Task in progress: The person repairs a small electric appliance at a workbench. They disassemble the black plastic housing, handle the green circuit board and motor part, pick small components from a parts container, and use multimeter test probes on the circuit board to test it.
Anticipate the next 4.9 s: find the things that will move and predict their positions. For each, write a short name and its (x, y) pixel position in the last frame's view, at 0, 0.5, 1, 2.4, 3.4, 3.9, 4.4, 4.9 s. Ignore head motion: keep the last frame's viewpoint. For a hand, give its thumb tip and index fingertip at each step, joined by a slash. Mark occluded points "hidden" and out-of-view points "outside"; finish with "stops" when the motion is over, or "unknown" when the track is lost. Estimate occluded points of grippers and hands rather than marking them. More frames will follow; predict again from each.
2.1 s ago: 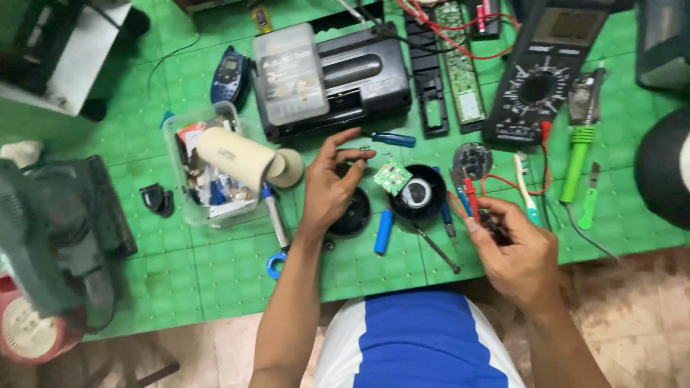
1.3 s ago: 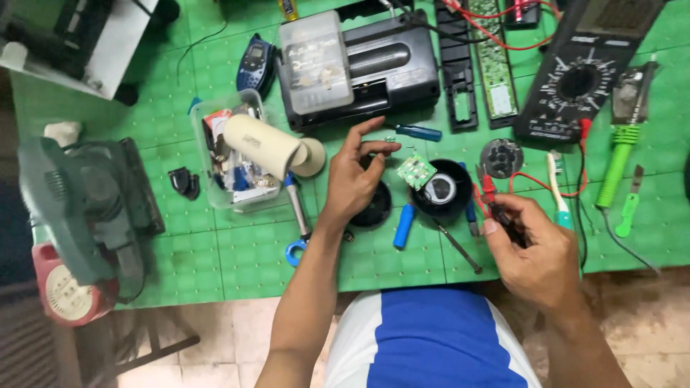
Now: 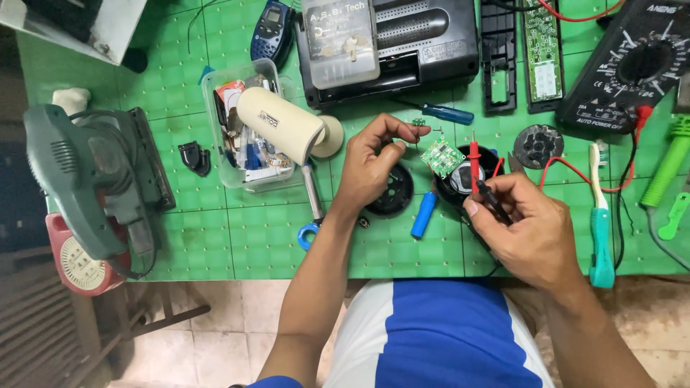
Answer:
red multimeter test probe: (474, 165) (475, 166) (474, 166) (419, 163) (413, 152) stops
black multimeter test probe: (492, 202) (490, 202) (490, 204) (447, 197) (647, 171) (623, 221) stops
black digital multimeter: (645, 52) (645, 52) (645, 52) (645, 52) (645, 52) (657, 40) (657, 35) (666, 34)
left hand: (399, 143)/(408, 142) (397, 143)/(406, 140) (396, 143)/(405, 138) (419, 150)/(433, 162) (423, 148)/(429, 155) stops
right hand: (470, 205)/(483, 199) (471, 205)/(483, 199) (471, 205)/(483, 200) (428, 196)/(429, 189) (584, 166)/(586, 157) (638, 82)/(668, 66) (654, 68)/(654, 48) (668, 73)/(684, 74)

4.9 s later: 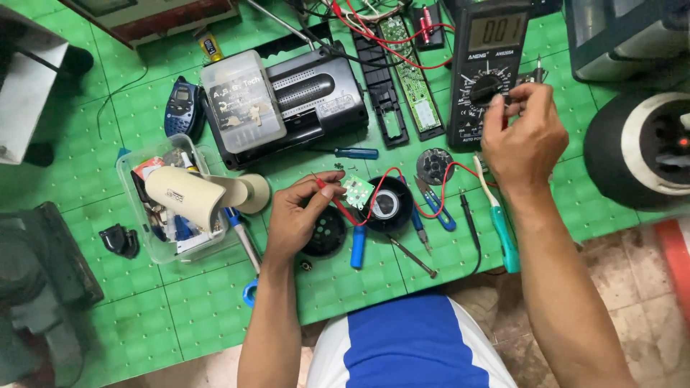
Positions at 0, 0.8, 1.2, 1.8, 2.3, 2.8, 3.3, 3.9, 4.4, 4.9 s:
black multimeter test probe: (469, 217) (469, 217) (469, 217) (469, 217) (463, 230) (263, 231) (251, 198) (309, 166) (334, 153) (347, 150)
black digital multimeter: (487, 73) (484, 73) (484, 73) (476, 83) stops
right hand: (500, 99)/(509, 98) (479, 93)/(493, 99) (482, 97)/(494, 96) (477, 190)/(504, 202) (487, 237)/(499, 234) (370, 186)/(359, 175) (369, 172)/(361, 158) (397, 165)/(407, 155) (371, 156)/(362, 141) (370, 153)/(367, 141)

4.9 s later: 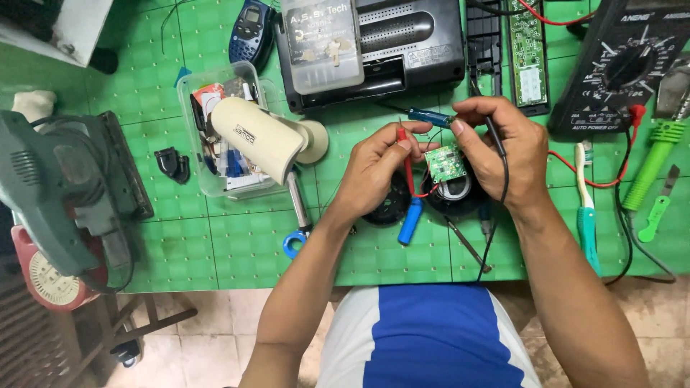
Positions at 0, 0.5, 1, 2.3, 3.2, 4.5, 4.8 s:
red multimeter test probe: (405, 153) (411, 150) (409, 156) (447, 221) hidden hidden hidden
black multimeter test probe: (488, 122) (493, 124) (492, 138) (497, 137) (513, 151) (506, 146) (505, 147)
left hand: (408, 141)/(418, 157) (419, 138)/(429, 152) (416, 147)/(426, 158) (455, 221)/(454, 199) (406, 188)/(416, 184) (420, 168)/(424, 163) (424, 170)/(423, 166)
right hand: (457, 122)/(458, 107) (460, 124)/(461, 110) (458, 140)/(459, 126) (460, 137)/(461, 123) (474, 142)/(468, 132) (471, 139)/(461, 133) (468, 139)/(461, 132)

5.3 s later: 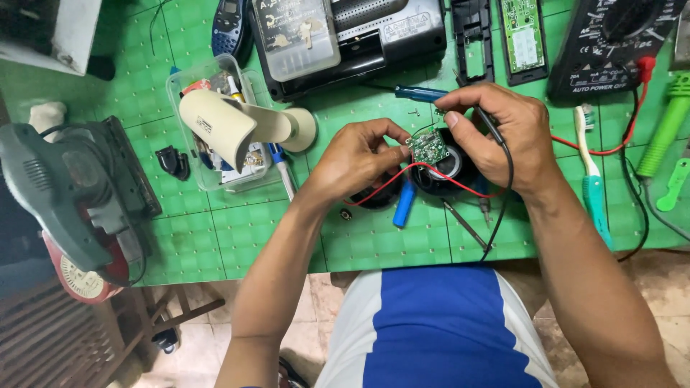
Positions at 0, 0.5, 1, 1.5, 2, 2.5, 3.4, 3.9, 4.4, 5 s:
black multimeter test probe: (485, 121) (487, 123) (504, 119) (506, 132) (494, 138) (490, 136) (491, 135) (479, 114) stops
tiny wired green circuit board: (441, 111) (442, 114) (441, 124) stops
left hand: (409, 150)/(408, 149) (403, 154)/(411, 146) (401, 152)/(409, 146) (402, 146)/(403, 149) (401, 147)/(403, 149) (399, 150)/(406, 146) (399, 151)/(406, 147) (398, 151)/(406, 149) (397, 152)/(405, 151) (397, 152)/(403, 134)
right hand: (450, 115)/(442, 105) (451, 116)/(444, 104) (525, 107)/(486, 87) (486, 123)/(484, 116) (481, 129)/(476, 128) (475, 126)/(473, 119) (475, 122)/(471, 116) (451, 118)/(446, 105) (442, 124)/(445, 111) (450, 121)/(449, 111)

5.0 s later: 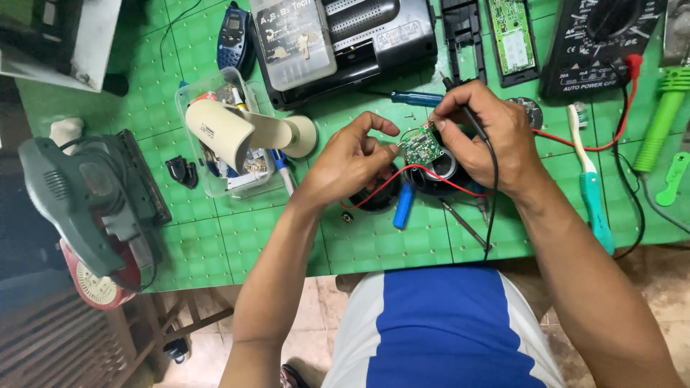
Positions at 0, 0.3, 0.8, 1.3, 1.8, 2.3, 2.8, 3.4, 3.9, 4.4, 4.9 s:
black multimeter test probe: (468, 110) (468, 113) (467, 114) (463, 112) (493, 132) (500, 137) (457, 121) (448, 112) (450, 112) (490, 133) (477, 138)
left hand: (393, 154)/(399, 137) (395, 155)/(403, 143) (394, 156)/(401, 148) (392, 155)/(400, 149) (392, 152)/(394, 151) stops
right hand: (443, 122)/(441, 113) (441, 123)/(439, 115) (441, 124)/(440, 116) (439, 122)/(436, 111) (492, 126)/(480, 109) (475, 129)/(464, 124) (436, 131)/(433, 121) (427, 119)/(421, 111) (429, 115)/(423, 105) (471, 130)/(465, 121) (456, 134)/(450, 131)

